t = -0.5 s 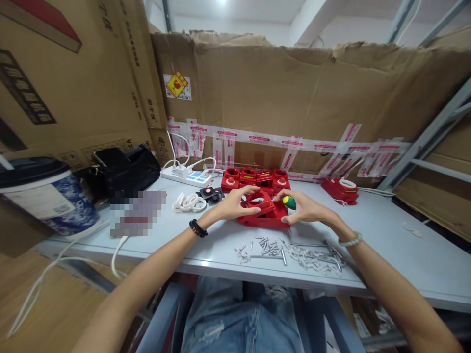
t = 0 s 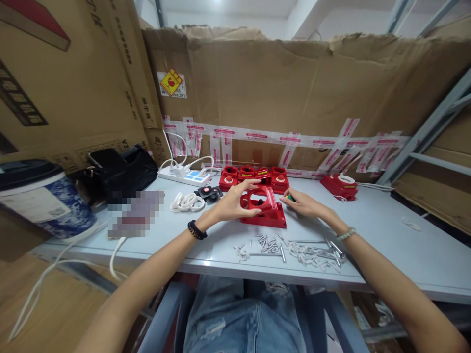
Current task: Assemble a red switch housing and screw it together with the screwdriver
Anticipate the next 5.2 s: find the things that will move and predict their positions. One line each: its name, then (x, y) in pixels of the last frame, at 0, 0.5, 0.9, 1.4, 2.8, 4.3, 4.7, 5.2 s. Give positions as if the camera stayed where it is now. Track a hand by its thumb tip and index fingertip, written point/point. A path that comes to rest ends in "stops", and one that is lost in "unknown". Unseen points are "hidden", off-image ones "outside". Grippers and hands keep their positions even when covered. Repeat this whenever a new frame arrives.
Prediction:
red switch housing cover: (260, 202) (265, 185) (293, 179) (290, 186) (285, 192) (283, 195) (283, 199) (280, 197)
green and yellow screwdriver: (294, 203) (305, 219) stops
left hand: (259, 212)/(261, 183) (267, 196)/(263, 174) (261, 179)/(261, 165) (206, 194)/(201, 186) (276, 208)/(274, 181) (277, 210)/(272, 182) (276, 214)/(283, 183) (271, 192)/(274, 174)
right hand: (280, 199)/(284, 201) (282, 197)/(276, 175) (291, 186)/(286, 168) (290, 187)/(287, 178) (280, 216)/(280, 185) (277, 216)/(282, 181) (283, 213)/(277, 186) (280, 206)/(276, 186)

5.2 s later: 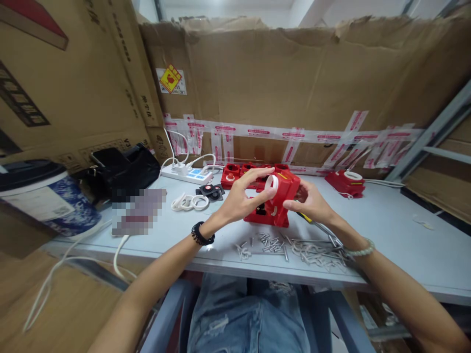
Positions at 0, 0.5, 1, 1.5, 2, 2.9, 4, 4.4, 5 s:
red switch housing cover: (282, 195) (285, 197) (290, 196) (289, 198) (290, 197) (290, 198) (294, 202) (276, 187) (238, 197)
red switch housing base: (263, 216) (263, 216) (263, 216) (263, 216) (263, 216) (263, 216) (263, 216) (263, 216) (271, 207)
white plastic ring: (272, 187) (272, 187) (274, 189) (275, 189) (275, 186) (273, 191) (275, 192) (265, 178) (242, 189)
left hand: (272, 190)/(276, 171) (272, 193)/(273, 173) (275, 198)/(276, 174) (274, 202)/(283, 183) (273, 198)/(275, 170) (273, 202)/(274, 181) (272, 205)/(283, 182) (269, 205)/(267, 169) (239, 206)/(241, 183)
right hand: (282, 205)/(278, 183) (285, 202)/(278, 184) (286, 197)/(277, 189) (287, 191)/(275, 187) (285, 193)/(274, 183) (284, 196)/(274, 189) (288, 187)/(276, 195) (275, 206)/(268, 177) (283, 215)/(283, 211)

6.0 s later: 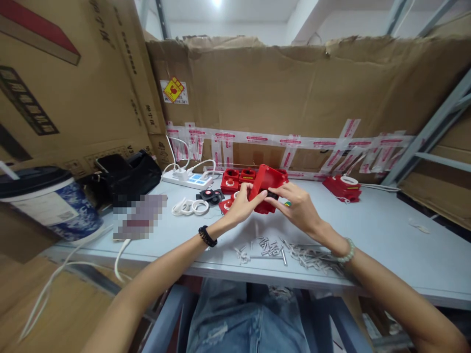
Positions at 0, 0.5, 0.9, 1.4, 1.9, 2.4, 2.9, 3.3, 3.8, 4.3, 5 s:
red switch housing cover: (230, 204) (230, 204) (230, 204) (230, 204) (230, 204) (230, 204) (230, 204) (239, 204) (252, 188) (278, 187) (293, 182)
red switch housing base: (267, 188) (268, 210) (263, 223) (266, 228) stops
white plastic ring: (238, 195) (238, 195) (238, 195) (238, 195) (238, 195) (238, 195) (238, 195) (241, 197) (249, 182) (278, 180) (293, 171)
black square switch plate with red center: (207, 194) (210, 197) (208, 192) (261, 199) (273, 209) (273, 213) stops
left hand: (265, 192)/(258, 191) (216, 192)/(216, 188) (207, 198)/(209, 190) (258, 207)/(264, 194) (270, 220)/(276, 204) (270, 223)/(277, 212) (269, 220)/(276, 206) (245, 207)/(239, 194) (248, 197)/(249, 175) (266, 198)/(271, 169) (224, 221)/(227, 211)
right hand: (267, 200)/(266, 194) (279, 207)/(271, 208) (271, 216)/(263, 215) (279, 229)/(269, 206) (278, 236)/(271, 209) (281, 232)/(274, 200) (282, 232)/(274, 199) (290, 204)/(290, 194) (293, 188)/(289, 179) (278, 202)/(283, 173) (289, 190)/(299, 169)

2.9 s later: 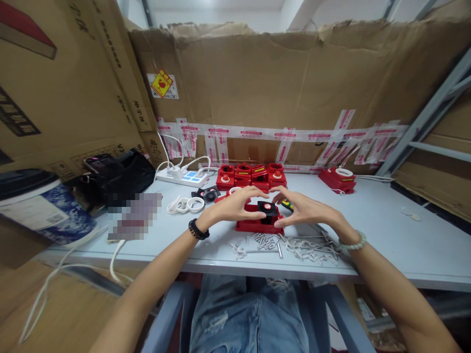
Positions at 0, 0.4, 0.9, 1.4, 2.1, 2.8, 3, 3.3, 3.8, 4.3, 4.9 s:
red switch housing cover: (229, 196) (234, 199) (244, 183) (267, 181) (283, 175) (293, 168) (291, 169) (291, 169) (289, 170) (286, 172) (262, 200)
white plastic ring: (235, 190) (237, 192) (243, 177) (271, 174) (287, 165) (298, 158) (296, 159) (296, 159) (294, 160) (291, 162) (268, 191)
left hand: (264, 215)/(271, 200) (241, 202)/(235, 189) (243, 193)/(243, 170) (261, 193)/(264, 163) (220, 217)/(223, 207) (267, 210)/(273, 198) (268, 211)/(274, 199) (266, 212)/(274, 200) (268, 213)/(274, 201) (263, 191)/(263, 178) (264, 213)/(270, 184)
right hand: (277, 226)/(269, 193) (285, 198)/(285, 188) (288, 182)/(283, 173) (273, 196)/(277, 167) (283, 184)/(294, 162) (291, 176)/(303, 158) (290, 177)/(302, 158) (289, 178)/(302, 158) (288, 180)/(301, 160) (286, 183)/(296, 163) (275, 213)/(268, 196)

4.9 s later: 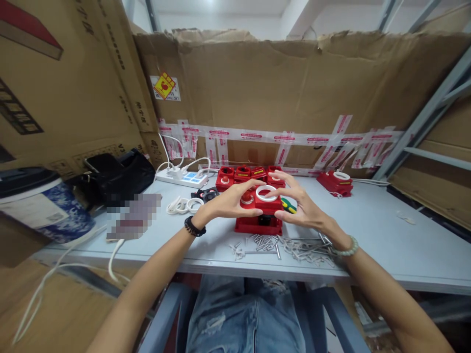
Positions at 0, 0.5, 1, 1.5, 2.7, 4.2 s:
red switch housing cover: (261, 201) (262, 211) (261, 212) stops
white plastic ring: (266, 193) (268, 205) (267, 206) stops
left hand: (262, 214)/(268, 186) (261, 223)/(270, 199) (260, 226)/(268, 201) (260, 230)/(266, 202) (263, 233)/(263, 209) (267, 234)/(266, 208)
right hand: (273, 215)/(266, 198) (270, 219)/(267, 212) (272, 222)/(265, 212) (273, 222)/(267, 212) (271, 225)/(263, 206) (273, 226)/(265, 201)

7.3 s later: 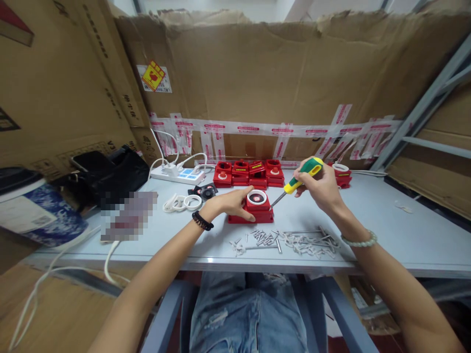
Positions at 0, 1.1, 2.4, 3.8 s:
green and yellow screwdriver: (292, 184) (277, 185) stops
right hand: (294, 174)/(301, 173) (272, 167)/(271, 161) (267, 164)/(269, 159) (275, 165)/(267, 154)

